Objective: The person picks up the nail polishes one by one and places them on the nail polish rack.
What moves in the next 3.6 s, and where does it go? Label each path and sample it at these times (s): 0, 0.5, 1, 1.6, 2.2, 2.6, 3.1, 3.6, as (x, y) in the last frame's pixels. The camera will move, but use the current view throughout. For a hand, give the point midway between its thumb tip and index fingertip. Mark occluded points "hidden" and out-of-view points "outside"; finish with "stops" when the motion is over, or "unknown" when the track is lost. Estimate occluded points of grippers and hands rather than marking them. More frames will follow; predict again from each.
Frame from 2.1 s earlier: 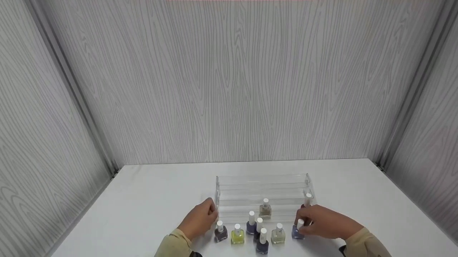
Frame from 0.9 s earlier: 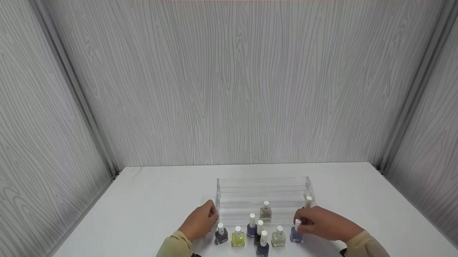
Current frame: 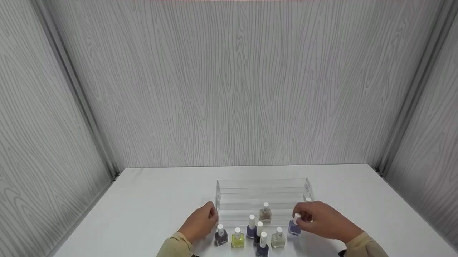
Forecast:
blue square nail polish bottle: (295, 225) (293, 217) (285, 206) (264, 197) (246, 202) (237, 206) (234, 212) (237, 213)
right hand: (292, 217) (290, 208) (283, 197) (262, 190) (243, 196) (235, 200) (231, 204) (234, 204)

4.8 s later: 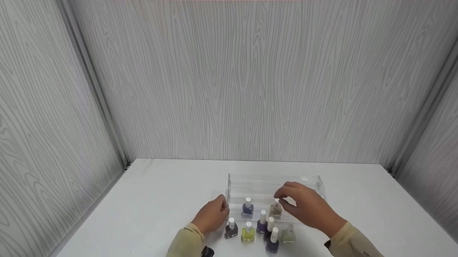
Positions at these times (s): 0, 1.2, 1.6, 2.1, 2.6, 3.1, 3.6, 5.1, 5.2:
right hand: (275, 197) (296, 209) (296, 213) (297, 214) (294, 220) (285, 227) stops

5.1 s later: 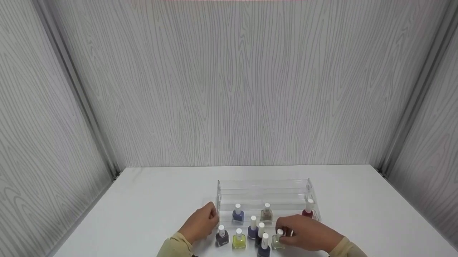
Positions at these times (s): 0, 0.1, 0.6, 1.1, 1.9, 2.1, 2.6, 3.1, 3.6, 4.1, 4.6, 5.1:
pale green square nail polish bottle: (278, 240) (279, 240) (278, 240) (278, 240) (278, 240) (278, 239) (281, 233) (285, 218) (300, 195) (304, 189) stops
right hand: (274, 234) (274, 235) (275, 235) (273, 235) (272, 233) (273, 232) (277, 226) (281, 212) (297, 188) (303, 182) stops

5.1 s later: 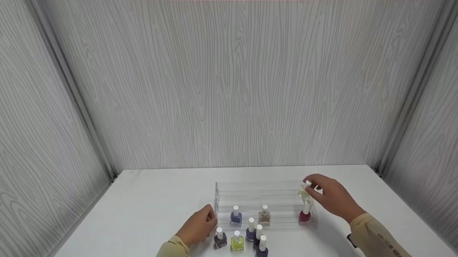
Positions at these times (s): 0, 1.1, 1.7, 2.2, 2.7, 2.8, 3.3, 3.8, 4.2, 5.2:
pale green square nail polish bottle: (304, 191) (301, 195) (300, 200) stops
right hand: (302, 182) (297, 188) (297, 191) (296, 191) (297, 191) (297, 191) (297, 190) (308, 179) (306, 181) (283, 206)

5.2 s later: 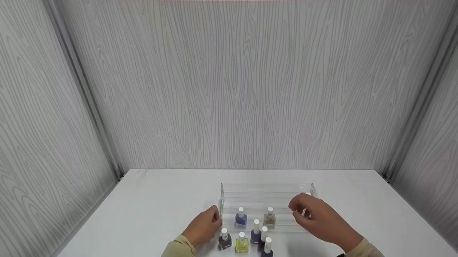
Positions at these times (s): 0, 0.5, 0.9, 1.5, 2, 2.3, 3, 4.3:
right hand: (288, 208) (286, 212) (281, 219) (269, 236) (265, 242) (263, 246) (265, 248) (265, 250)

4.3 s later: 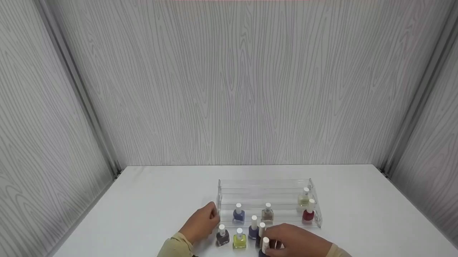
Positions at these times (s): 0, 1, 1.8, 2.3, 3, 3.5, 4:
dark navy round nail polish bottle: (264, 249) (265, 248) (264, 247) (265, 248) (270, 244) (274, 237) (276, 225)
right hand: (262, 246) (262, 244) (259, 244) (260, 244) (264, 238) (267, 228) (271, 216)

